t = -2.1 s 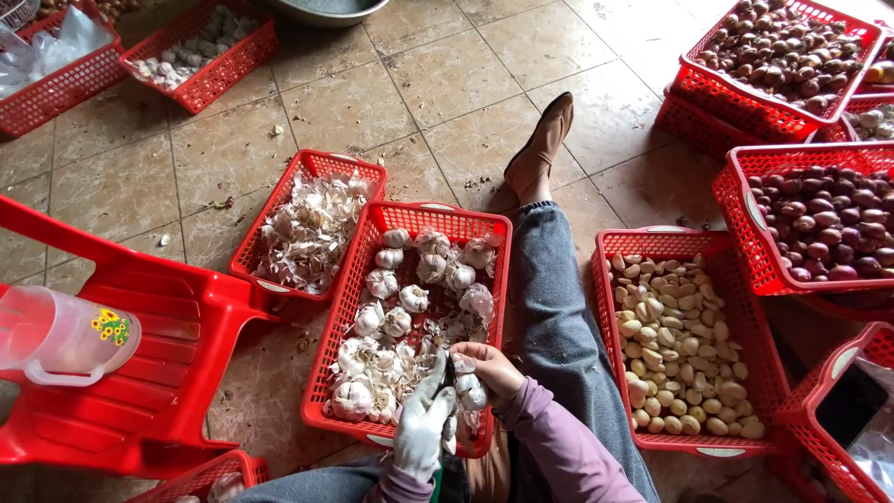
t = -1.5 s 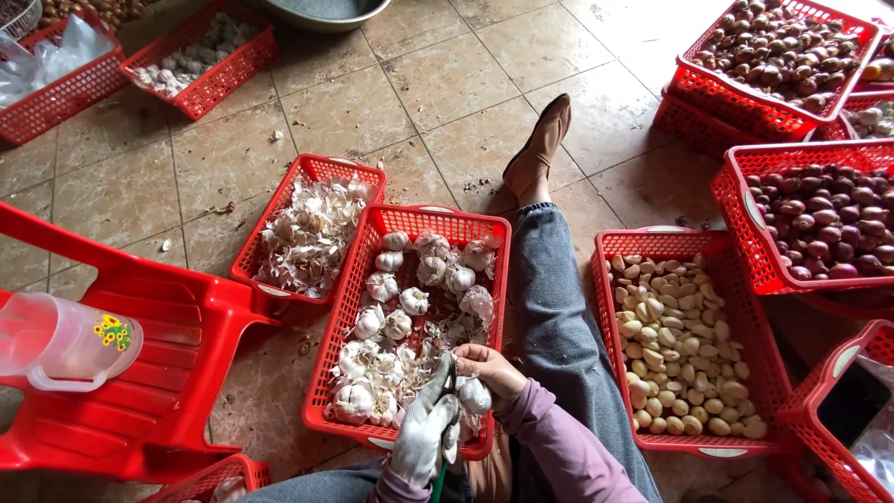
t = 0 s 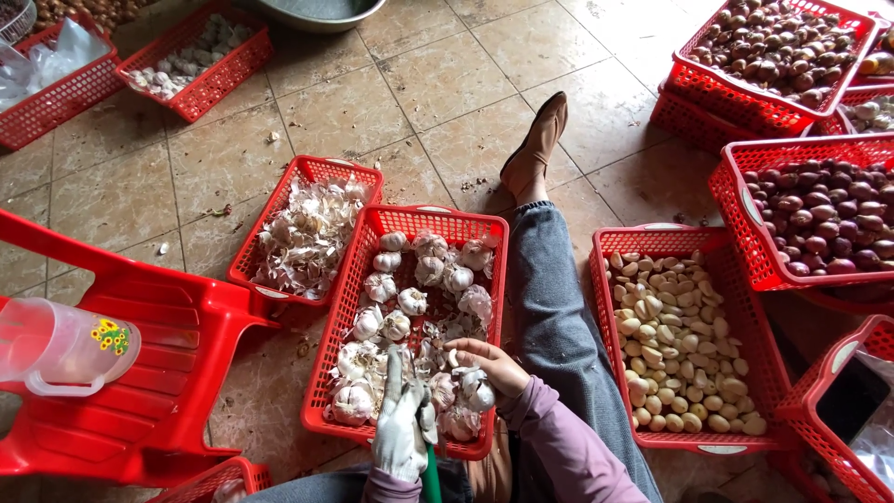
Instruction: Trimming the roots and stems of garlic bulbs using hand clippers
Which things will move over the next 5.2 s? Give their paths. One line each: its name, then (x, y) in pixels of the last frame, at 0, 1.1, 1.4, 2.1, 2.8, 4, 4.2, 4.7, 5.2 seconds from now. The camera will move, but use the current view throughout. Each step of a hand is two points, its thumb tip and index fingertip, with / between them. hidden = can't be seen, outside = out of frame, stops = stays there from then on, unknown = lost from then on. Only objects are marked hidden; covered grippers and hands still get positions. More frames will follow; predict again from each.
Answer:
green-handled knife: (423, 436) (440, 435) (425, 433) (441, 446) (422, 434) (431, 435) (433, 437) (442, 428) (439, 435)
garlic bulb: (475, 388) (445, 354) (440, 360) (462, 361) (471, 368) (463, 383) (469, 388) stops
left hand: (414, 384)/(390, 350) (444, 398)/(430, 352) (397, 377)/(402, 345) (446, 408)/(442, 362) (414, 393)/(420, 397) (425, 392)/(435, 369) (432, 397)/(437, 363) (450, 406)/(441, 352) (441, 399)/(439, 360)
right hand: (463, 357)/(446, 346) (463, 353)/(444, 341) (457, 359)/(439, 347) (466, 373)/(448, 343) (476, 326)/(464, 339) (451, 349)/(434, 349) (445, 371)/(444, 378) (461, 358)/(443, 342) (457, 359)/(439, 343)

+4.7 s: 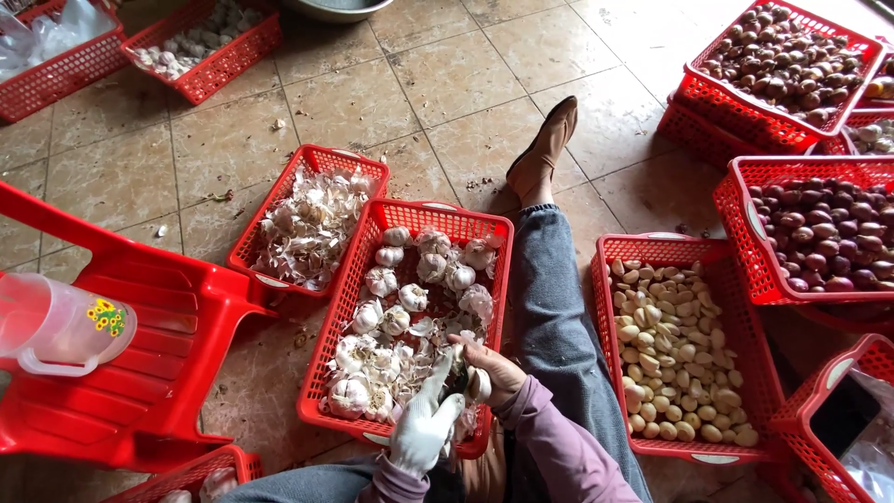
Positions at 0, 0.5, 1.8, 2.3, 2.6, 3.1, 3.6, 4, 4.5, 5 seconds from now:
green-handled knife: (448, 422) (444, 429) (444, 422) (424, 425) (440, 426) (427, 425) (445, 428) (447, 430) (424, 428) (441, 423)
garlic bulb: (475, 383) (475, 384) (479, 383) (478, 393) (479, 387) (528, 357) (476, 337) (454, 357) (466, 371) (467, 384)
left hand: (458, 401)/(451, 347) (448, 393)/(447, 354) (457, 396)/(446, 347) (420, 380)/(411, 344) (452, 396)/(445, 352) (426, 380)/(415, 347) (456, 400)/(448, 350) (451, 394)/(437, 348) (423, 387)/(429, 395) (452, 399)/(436, 349)
right hand: (468, 354)/(450, 337) (465, 355)/(446, 338) (469, 352)/(457, 348) (463, 366)/(457, 371) (465, 362)/(461, 361) (530, 335)/(525, 325) (494, 342)/(469, 320) (465, 369)/(445, 337) (470, 348)/(461, 329) (460, 358)/(448, 355)

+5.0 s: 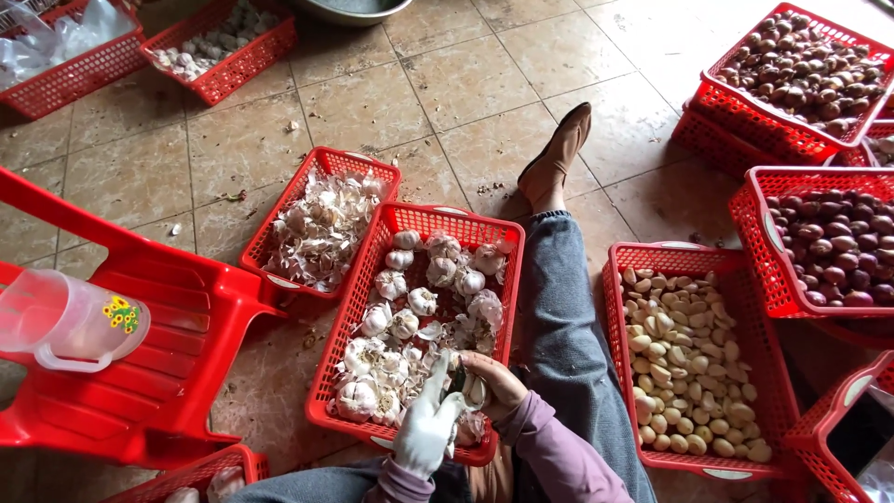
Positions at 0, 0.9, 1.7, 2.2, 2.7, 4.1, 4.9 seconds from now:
green-handled knife: (446, 426) (433, 437) (447, 431) (447, 437) (428, 431) (438, 430) (447, 424)
left hand: (457, 402)/(442, 352) (433, 387)/(445, 372) (459, 406)/(457, 364) (446, 394)/(449, 361) (430, 389)/(418, 345) (442, 386)/(443, 349) (458, 399)/(448, 357)

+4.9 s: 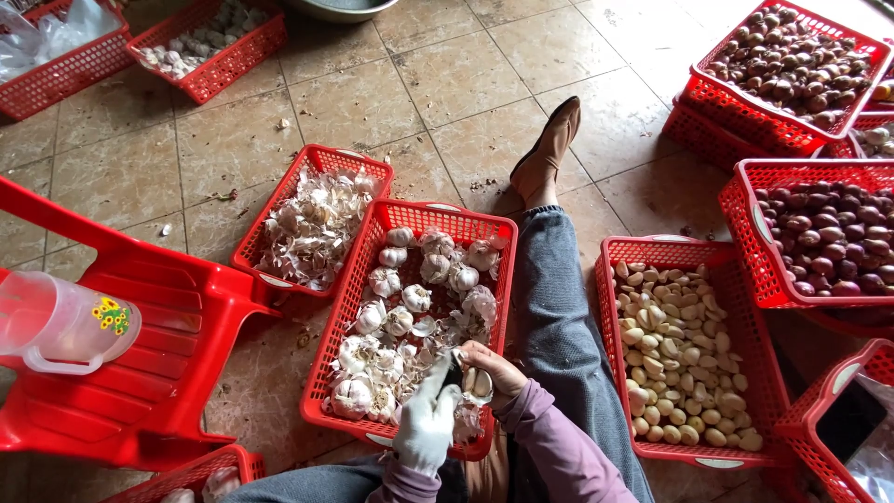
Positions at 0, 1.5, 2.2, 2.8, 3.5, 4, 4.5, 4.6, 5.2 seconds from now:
green-handled knife: (443, 419) (449, 426) (431, 424) (441, 424) (416, 424) (442, 427) stops
garlic bulb: (475, 380) (467, 352) (462, 371) (469, 383) (468, 374) (474, 377) (464, 371) (467, 373) (470, 376)
left hand: (454, 394)/(444, 353) (460, 395)/(454, 346) (437, 387)/(445, 349) (448, 388)/(442, 350) (401, 373)/(418, 382) (453, 395)/(450, 358) (434, 384)/(443, 370) (438, 390)/(443, 360) (445, 393)/(448, 361)
right hand: (465, 356)/(462, 356) (469, 369)/(452, 330) (458, 362)/(450, 354) (460, 360)/(454, 361) (460, 369)/(450, 358) (459, 363)/(451, 347) (450, 369)/(447, 355) (457, 366)/(447, 345) (460, 363)/(454, 343)

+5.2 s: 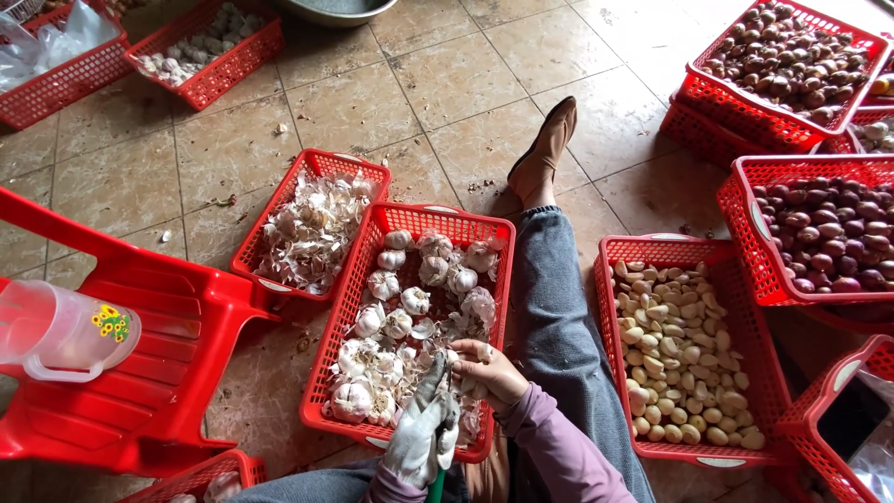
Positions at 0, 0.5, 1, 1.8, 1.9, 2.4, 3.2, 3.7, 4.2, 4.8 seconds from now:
garlic bulb: (468, 379) (470, 377) (476, 373) (483, 372) (523, 347) (481, 336) (464, 359) (473, 360) (458, 355) (462, 369)
right hand: (458, 366)/(451, 346) (463, 361)/(450, 347) (469, 363)/(456, 352) (479, 347)/(458, 344) (535, 319)/(518, 306) (494, 346)/(476, 308) (472, 375)/(456, 337) (482, 383)/(457, 342) (451, 372)/(453, 339) (456, 355)/(451, 354)

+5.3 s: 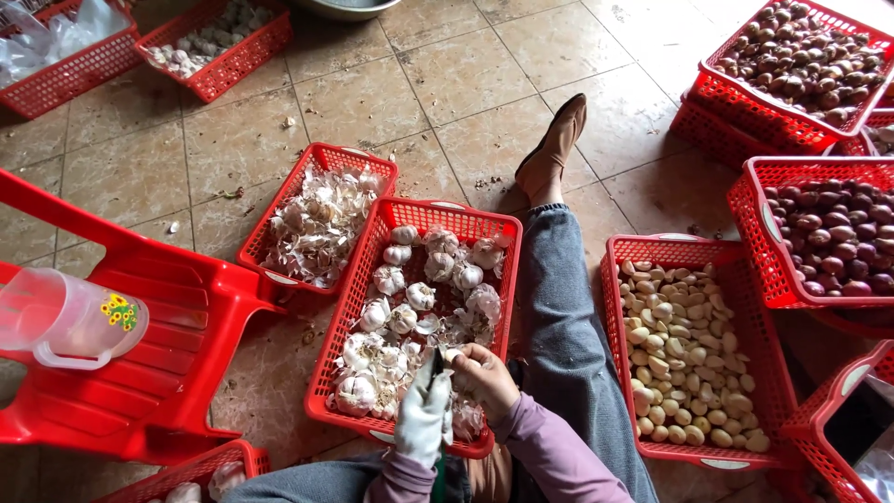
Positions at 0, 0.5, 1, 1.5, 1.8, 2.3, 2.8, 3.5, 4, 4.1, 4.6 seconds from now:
garlic bulb: (455, 366) (460, 368) (476, 375) (472, 370) (472, 375) (470, 369) (539, 335) (465, 352) (465, 365) (459, 368) (467, 378)
left hand: (443, 380)/(440, 352) (434, 382)/(438, 364) (464, 398)/(454, 349) (450, 390)/(434, 341) (452, 386)/(438, 350) (446, 386)/(431, 341) (436, 380)/(432, 345) (451, 389)/(440, 345) (422, 379)/(431, 381) (430, 383)/(449, 378) (445, 396)/(439, 352)
right hand: (461, 356)/(457, 359) (459, 374)/(451, 357) (473, 355)/(458, 340) (470, 355)/(453, 339) (465, 361)/(454, 349) (469, 362)/(450, 340) (574, 310)/(550, 297) (468, 362)/(459, 341) (470, 353)/(460, 335) (447, 370)/(440, 340) (459, 361)/(453, 361)

